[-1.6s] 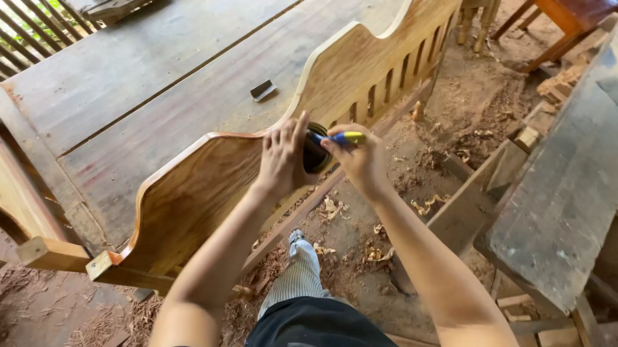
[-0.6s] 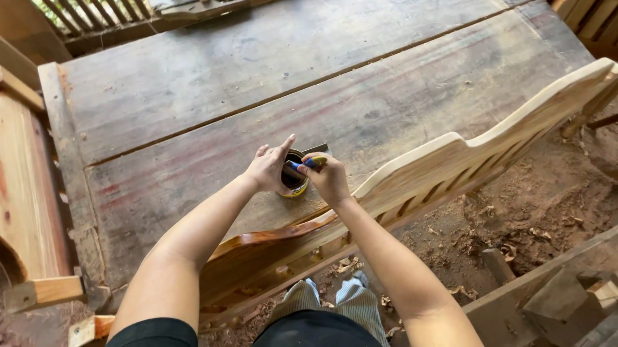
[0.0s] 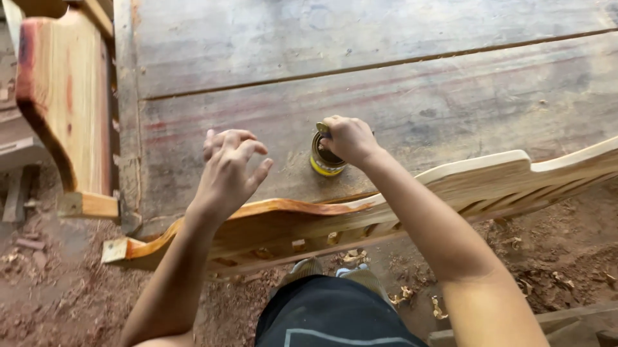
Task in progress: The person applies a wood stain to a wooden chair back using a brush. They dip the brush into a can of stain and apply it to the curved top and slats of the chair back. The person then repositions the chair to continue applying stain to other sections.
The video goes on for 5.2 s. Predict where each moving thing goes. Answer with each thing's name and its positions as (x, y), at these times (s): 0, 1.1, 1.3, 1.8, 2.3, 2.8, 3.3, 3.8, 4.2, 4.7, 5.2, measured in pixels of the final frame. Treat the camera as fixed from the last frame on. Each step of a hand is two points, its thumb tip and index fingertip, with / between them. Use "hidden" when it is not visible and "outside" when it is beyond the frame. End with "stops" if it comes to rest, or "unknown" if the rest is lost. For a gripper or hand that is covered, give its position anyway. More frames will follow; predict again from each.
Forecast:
paintbrush with blue and yellow handle: (325, 138) (368, 124) (372, 122) (394, 161) (395, 173) (389, 174) (392, 170) (377, 176) (381, 181) (414, 168) (391, 178)
left hand: (269, 163)/(261, 153) (277, 228)/(272, 221) (275, 227)/(270, 221) (268, 227)/(264, 222) (272, 228)/(268, 223) (273, 229)/(269, 223) (274, 229)/(271, 224) (274, 229)/(271, 224) (267, 229)/(262, 224) (269, 235)/(265, 229) (273, 231)/(270, 223)
right hand: (322, 140)/(327, 132) (362, 118)/(370, 112) (376, 115)/(379, 115) (400, 156)/(402, 151) (394, 173)/(396, 165) (385, 172)/(388, 169) (388, 164)/(393, 162) (373, 172)/(377, 171) (379, 174)/(383, 173) (413, 162)/(415, 160) (382, 170)/(385, 169)

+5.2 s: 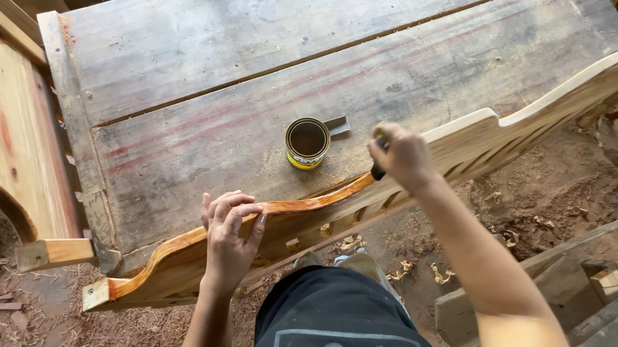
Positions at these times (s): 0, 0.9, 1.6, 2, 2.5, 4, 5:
paintbrush with blue and yellow handle: (380, 153) (455, 118) (473, 104) (358, 184) (476, 111) (440, 134) (446, 161)
left hand: (264, 216)/(260, 209) (262, 218)/(258, 211) (264, 220)/(260, 212) (270, 217)/(266, 209) (271, 220)/(266, 214) (324, 262)/(321, 252) (320, 291)/(312, 279)
right hand: (371, 145)/(374, 144) (458, 111)/(463, 109) (461, 109)/(463, 107) (354, 183)/(355, 178) (475, 102)/(480, 104) (453, 119)/(456, 117) (442, 158)/(443, 156)

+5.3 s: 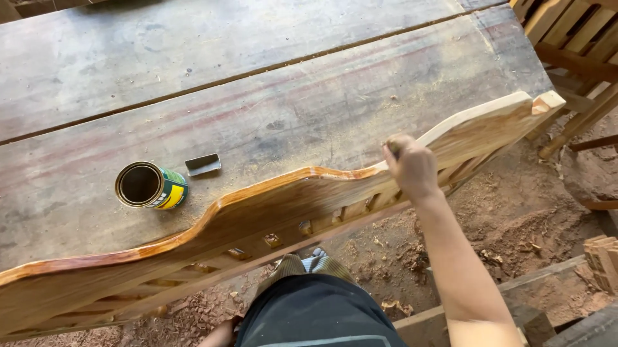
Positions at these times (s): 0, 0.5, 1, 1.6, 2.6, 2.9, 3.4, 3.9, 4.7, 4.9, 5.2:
paintbrush with blue and yellow handle: (395, 151) (380, 158) (377, 174) (372, 173) (382, 173) (387, 171) (382, 168) (384, 170) (403, 176) (381, 175) (357, 159)
left hand: (244, 315)/(252, 317) (246, 312)/(251, 303) (233, 314)/(235, 308) (238, 298)/(242, 290) (234, 295)/(235, 287) (236, 296)/(238, 288) (236, 293)/(238, 285) (236, 295)/(238, 286) (238, 291)/(238, 284) (241, 286)/(242, 278) (248, 284)/(249, 277)
right hand: (384, 149)/(386, 148) (390, 144)/(393, 142) (372, 173)/(373, 170) (386, 162)/(390, 160) (390, 177)/(394, 173) (397, 174)/(404, 166) (382, 167)/(386, 163) (375, 172)/(377, 168) (397, 176)/(397, 174) (375, 174)/(381, 170) (359, 155)/(360, 154)

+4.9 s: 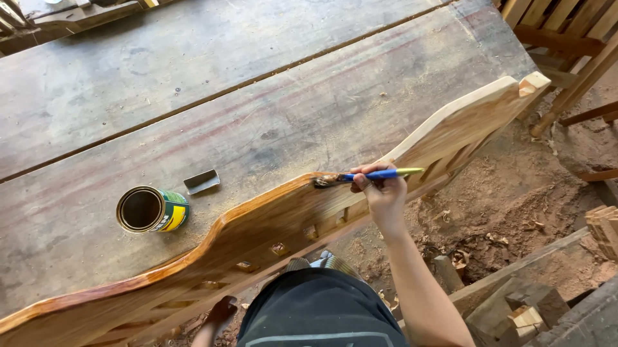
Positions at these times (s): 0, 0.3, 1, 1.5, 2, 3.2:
paintbrush with blue and yellow handle: (363, 176) (338, 163) (426, 155) (405, 165) (409, 152) (406, 176)
left hand: (237, 304)/(238, 295) (245, 300)/(245, 293) (243, 307)/(242, 297) (255, 316)/(253, 309) (257, 310)/(255, 303) (263, 306)/(264, 300)
right hand: (357, 175)/(363, 172) (340, 159)/(341, 158) (418, 149)/(418, 151) (398, 169)/(398, 177) (403, 144)/(408, 148) (397, 172)/(403, 174)

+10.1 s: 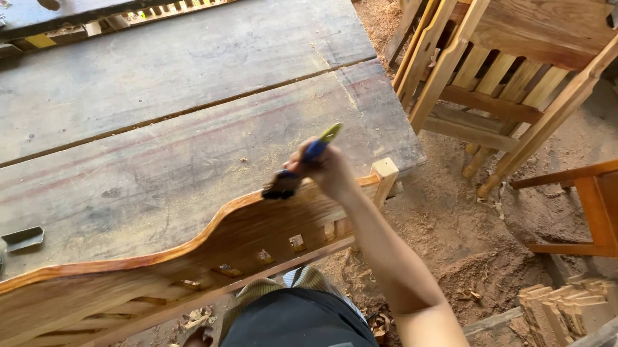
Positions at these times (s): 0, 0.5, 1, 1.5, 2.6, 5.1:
paintbrush with blue and yellow handle: (302, 162) (283, 188) (283, 195) (180, 216) (149, 145) outside
left hand: (217, 331)/(215, 317) outside/(210, 344) outside/(183, 342) outside/(141, 344) outside unknown
right hand: (297, 164)/(299, 159) (268, 196)/(262, 192) (279, 187)/(284, 188) (168, 219)/(171, 221) (147, 154)/(152, 156) outside

